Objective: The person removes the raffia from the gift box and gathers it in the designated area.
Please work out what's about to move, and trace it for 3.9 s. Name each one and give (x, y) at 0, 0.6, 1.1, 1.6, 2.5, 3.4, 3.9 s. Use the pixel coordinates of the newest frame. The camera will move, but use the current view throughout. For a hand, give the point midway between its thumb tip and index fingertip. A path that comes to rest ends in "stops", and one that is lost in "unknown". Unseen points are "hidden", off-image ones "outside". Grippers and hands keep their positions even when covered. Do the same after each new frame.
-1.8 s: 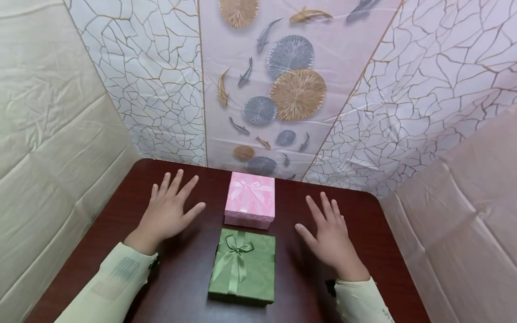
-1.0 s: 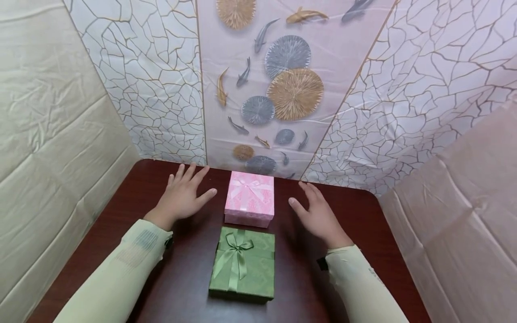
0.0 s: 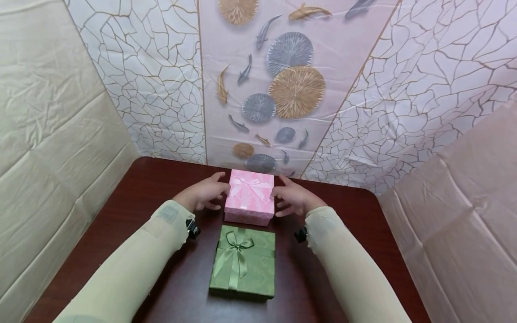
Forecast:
pink gift box lid: (250, 193) (250, 192) (250, 191) (251, 187) (252, 181) (247, 174) (250, 173)
left hand: (233, 181) (237, 184) (238, 183) (237, 178) (233, 167) (221, 163) (229, 167)

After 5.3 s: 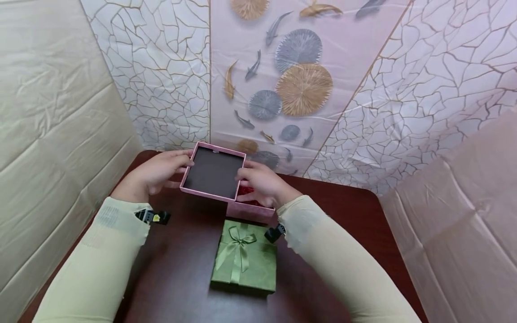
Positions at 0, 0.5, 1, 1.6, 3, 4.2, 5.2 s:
pink gift box lid: (213, 172) (193, 171) (182, 176) (179, 185) stops
left hand: (202, 157) (185, 156) (178, 162) (178, 170) (182, 156) (248, 176) (249, 183)
right hand: (244, 167) (218, 170) (208, 167) (203, 177) (204, 161) (251, 170) (247, 180)

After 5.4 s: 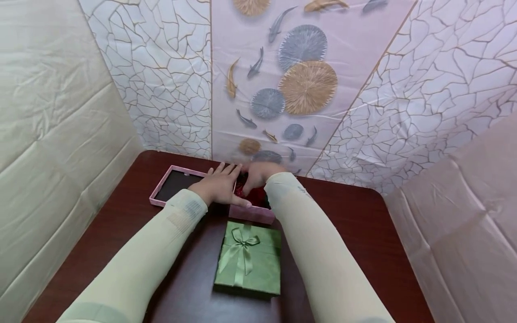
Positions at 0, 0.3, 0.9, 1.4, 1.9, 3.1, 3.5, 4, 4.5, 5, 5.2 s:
red raffia bundle: (253, 194) (253, 194) (241, 191) (242, 192) (242, 191) (262, 180) (285, 167) (320, 168) (324, 191) (317, 200) (314, 202)
right hand: (246, 181) (245, 185) (250, 194) (252, 198) (251, 198) (270, 177) (288, 165) (316, 167) (329, 186) (325, 197) (321, 199)

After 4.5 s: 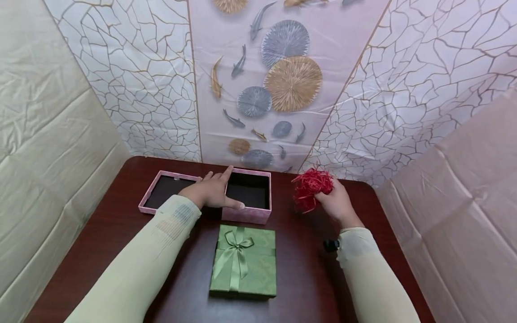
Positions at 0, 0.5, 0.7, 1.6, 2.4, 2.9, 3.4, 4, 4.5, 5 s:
red raffia bundle: (311, 188) (306, 197) (303, 199) (300, 204) (309, 206) stops
right hand: (319, 183) (316, 194) (313, 196) (310, 200) (314, 188) (310, 191) (296, 208) (291, 226) (281, 241) (274, 248)

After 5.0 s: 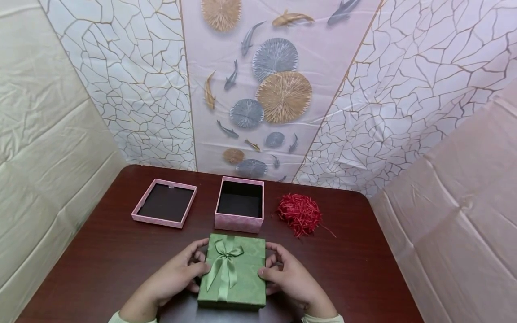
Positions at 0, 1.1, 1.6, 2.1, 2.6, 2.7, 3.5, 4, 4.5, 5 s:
green gift box lid with bow: (233, 269) (234, 267) (234, 265) (235, 263) (235, 260) (235, 259) (233, 245) (239, 239) (243, 233) (240, 229)
left hand: (217, 250) (216, 248) (216, 247) (215, 244) (212, 238) (212, 237) (205, 224) (206, 231) (213, 226) (212, 226)
right hand: (266, 256) (266, 253) (266, 251) (268, 250) (271, 243) (271, 243) (277, 241) (284, 235) (284, 229) (278, 232)

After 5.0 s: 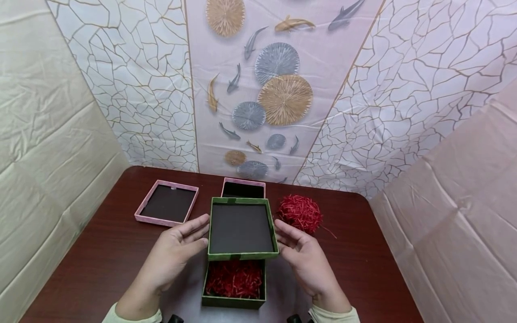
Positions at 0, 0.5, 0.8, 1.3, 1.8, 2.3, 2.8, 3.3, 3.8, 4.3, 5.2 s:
green gift box lid with bow: (242, 229) (233, 231) (223, 229) (201, 227) (174, 232) (144, 241) (133, 247) (132, 253) (134, 252) (127, 251) (127, 251)
left hand: (215, 226) (210, 226) (201, 223) (180, 216) (154, 214) (128, 217) (118, 220) (122, 226) (123, 225) (125, 219) (206, 238)
right hand: (280, 232) (270, 229) (261, 226) (242, 226) (216, 230) (187, 236) (165, 245) (155, 255) (154, 259) (163, 248) (209, 239)

